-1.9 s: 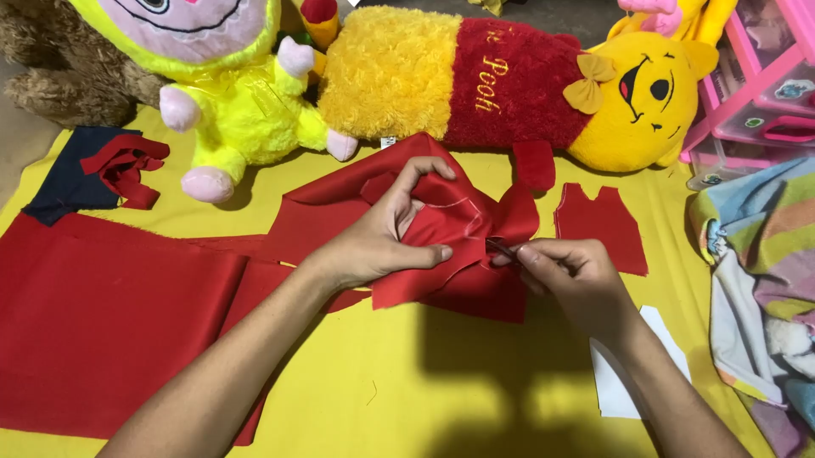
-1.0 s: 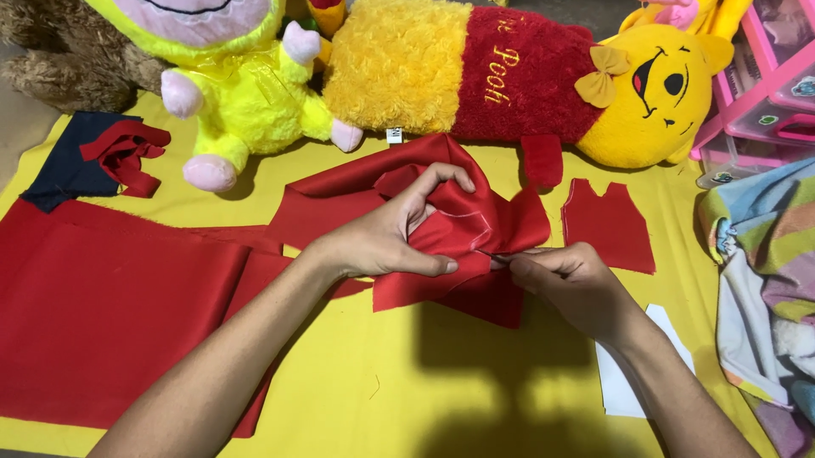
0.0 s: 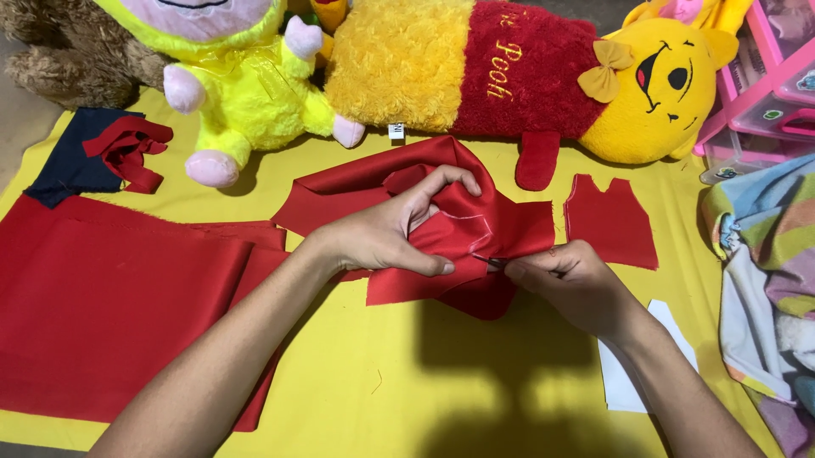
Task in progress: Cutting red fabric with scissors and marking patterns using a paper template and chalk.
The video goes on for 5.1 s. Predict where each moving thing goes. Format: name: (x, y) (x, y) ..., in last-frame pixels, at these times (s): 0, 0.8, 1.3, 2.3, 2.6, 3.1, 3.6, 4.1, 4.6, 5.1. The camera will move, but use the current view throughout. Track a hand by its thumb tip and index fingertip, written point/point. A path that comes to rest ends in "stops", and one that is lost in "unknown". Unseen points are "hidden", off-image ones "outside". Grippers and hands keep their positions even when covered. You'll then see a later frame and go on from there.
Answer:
chalk-marked red fabric: (448, 233) (453, 230) (453, 219) (453, 206) (453, 208) stops
small thread snips: (497, 263) (500, 260) (507, 246) (538, 250) (540, 251) (533, 250) (533, 249) (533, 249) (532, 249) (532, 231)
left hand: (450, 270)/(478, 192) (449, 269)/(472, 192) (454, 244)/(462, 172) (476, 224)/(461, 151) (474, 230)/(466, 158) (483, 234)/(470, 160) (483, 232)/(465, 158) (483, 233)/(461, 161) (487, 236)/(462, 163) (486, 228)/(467, 163)
right hand: (513, 270)/(536, 305) (511, 271)/(499, 285) (519, 257)/(499, 250) (518, 249)/(528, 235) (521, 254)/(532, 236) (506, 250)/(513, 237) (512, 251)/(519, 241) (508, 246)/(517, 238) (510, 247)/(519, 239) (532, 231)/(525, 240)

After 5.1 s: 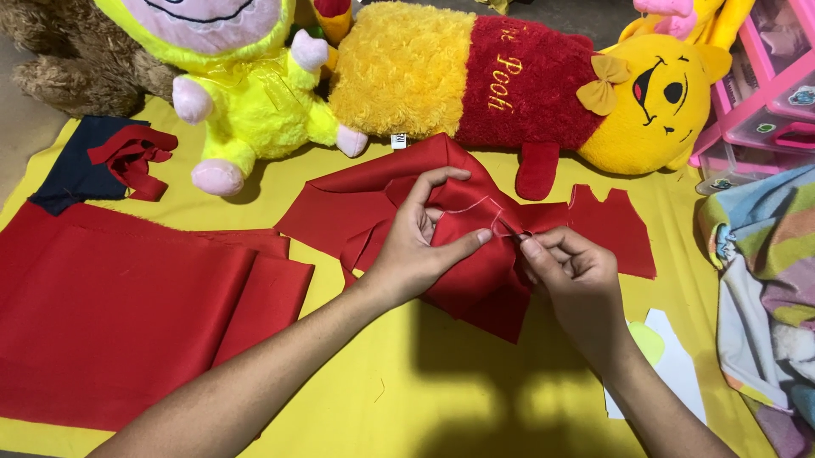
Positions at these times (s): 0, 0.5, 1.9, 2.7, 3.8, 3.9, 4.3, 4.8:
chalk-marked red fabric: (456, 221) (457, 214) (467, 223) (468, 229) (481, 231) (486, 240) (471, 258) (461, 262)
small thread snips: (528, 240) (513, 249) (511, 246) (519, 242) (544, 240) (561, 247) (564, 273) (548, 268)
left hand: (484, 238)/(465, 174) (484, 240)/(459, 180) (487, 250)/(470, 187) (491, 248)/(470, 185) (489, 266)/(461, 201) (502, 317)/(469, 213) (566, 168)/(554, 182) (484, 229)/(485, 216)
right hand: (528, 241)/(522, 249) (514, 264)/(514, 256) (514, 262)/(515, 263) (526, 262)/(516, 255) (542, 264)/(528, 269) (558, 270)/(545, 274) (534, 285)/(538, 278) (520, 275)/(531, 260)

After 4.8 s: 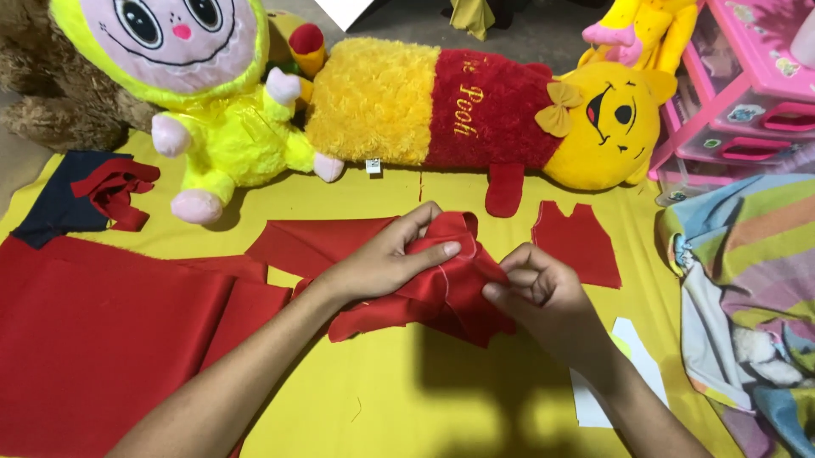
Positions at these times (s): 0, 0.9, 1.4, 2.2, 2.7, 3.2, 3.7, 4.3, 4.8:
chalk-marked red fabric: (433, 285) (433, 272) stops
left hand: (450, 253)/(452, 241) (460, 296)/(473, 251) (454, 289)/(468, 260) (458, 295)/(468, 272) (461, 293)/(469, 271) (460, 290)/(470, 265) stops
right hand: (491, 295)/(500, 280) (504, 315)/(508, 284) (507, 301)/(513, 281) (490, 306)/(484, 285) (495, 303)/(490, 286) (494, 300)/(490, 286) stops

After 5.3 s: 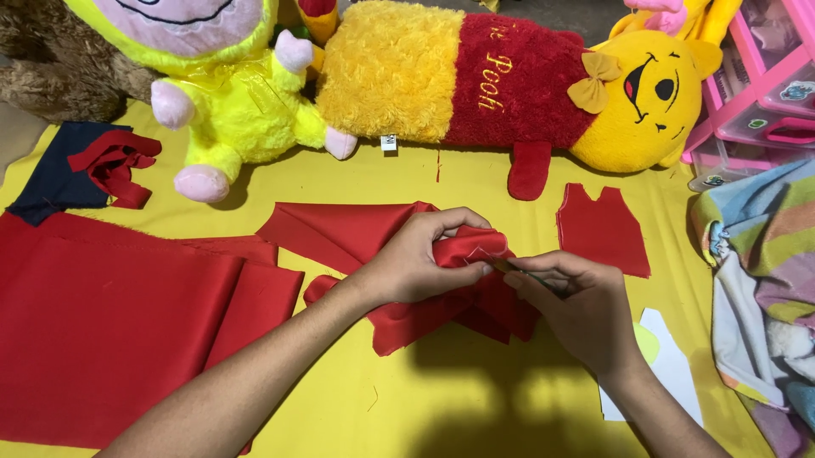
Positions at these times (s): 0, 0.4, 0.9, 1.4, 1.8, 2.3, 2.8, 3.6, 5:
chalk-marked red fabric: (453, 252) (453, 250) (454, 251) (455, 252) (455, 254) (448, 280) (455, 267) (469, 244) (467, 294)
small thread snips: (530, 272) (519, 265) (535, 274) (532, 273) (524, 269) (531, 259) (536, 271) (553, 228) (592, 207)
left hand: (485, 269)/(493, 241) (490, 268)/(496, 237) (492, 273)/(498, 241) (491, 276)/(498, 243) (490, 275)/(498, 245) (472, 247)/(492, 209) (450, 299)/(497, 205) (499, 272)/(482, 209) (494, 259)/(506, 243)
right hand: (505, 281)/(507, 263) (511, 275)/(512, 267) (509, 279)/(510, 265) (508, 279)/(511, 263) (504, 277)/(505, 264) (538, 269)/(530, 252) (511, 274)/(512, 248) (551, 244)/(538, 248) (562, 218)/(578, 237)

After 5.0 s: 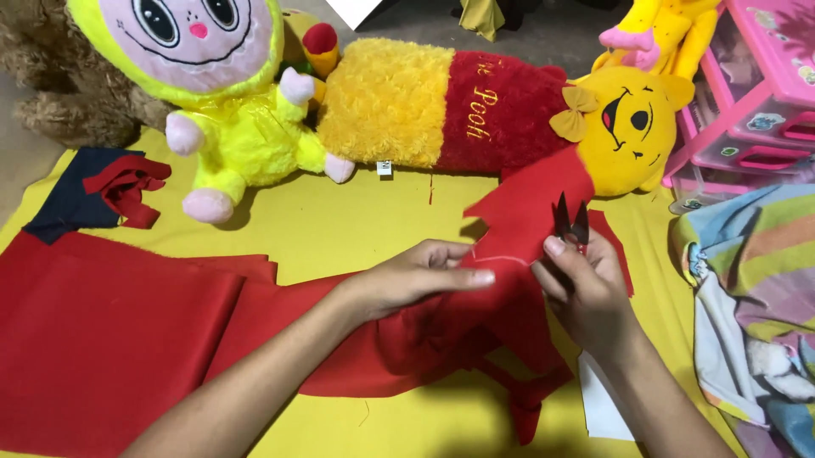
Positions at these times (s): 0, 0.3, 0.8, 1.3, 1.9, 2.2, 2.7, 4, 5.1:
chalk-marked red fabric: (458, 312) (466, 303) (465, 308) (442, 297) (441, 304) (436, 312) (434, 319) (437, 310) (436, 313)
small thread snips: (574, 233) (559, 224) (553, 220) (515, 251) (515, 263) (511, 273) (525, 285) (509, 265) (512, 267)
left hand: (484, 279)/(497, 264) (481, 276)/(466, 224) (497, 279)/(502, 249) (472, 248)/(473, 220) (462, 270)/(466, 235) (458, 284)/(474, 240) (452, 297)/(477, 256) (467, 281)/(476, 227) (467, 283)/(475, 231)
right hand: (547, 243)/(562, 260) (532, 230)/(552, 249) (532, 228)/(532, 229) (527, 260)/(515, 250) (525, 278)/(516, 270) (517, 289)/(507, 276) (512, 300)/(506, 300) (518, 278)/(512, 260) (512, 281)/(509, 263)

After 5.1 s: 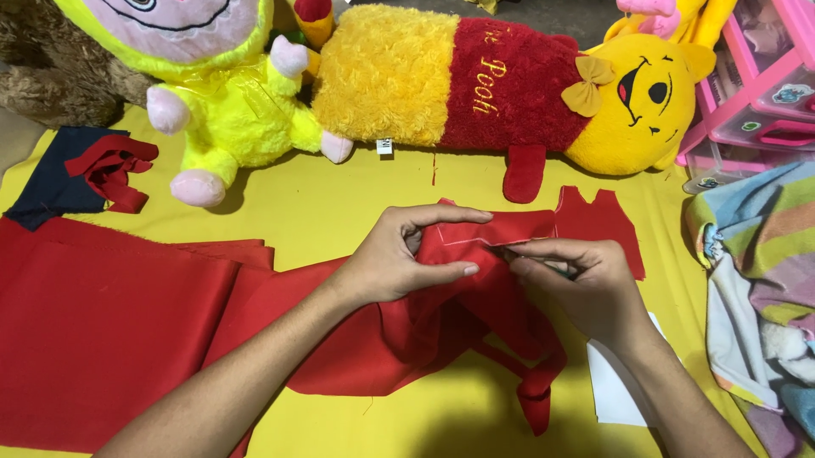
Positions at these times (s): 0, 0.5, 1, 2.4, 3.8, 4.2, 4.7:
chalk-marked red fabric: (439, 305) (438, 305) (438, 308) (432, 314) (434, 320) stops
small thread snips: (517, 256) (516, 258) (513, 258) (525, 268) (543, 279) (544, 280) (539, 287)
left hand: (471, 273)/(479, 218) (468, 275)/(478, 220) (464, 275)/(486, 229) (462, 286)/(484, 229) (461, 300)/(494, 253) (463, 301)/(498, 255) (470, 309)/(506, 263)
right hand: (516, 270)/(514, 252) (521, 270)/(517, 256) (518, 269)/(516, 258) (516, 284)/(516, 279) (516, 295)/(504, 287) (517, 298)/(503, 291) (504, 301)/(500, 298)

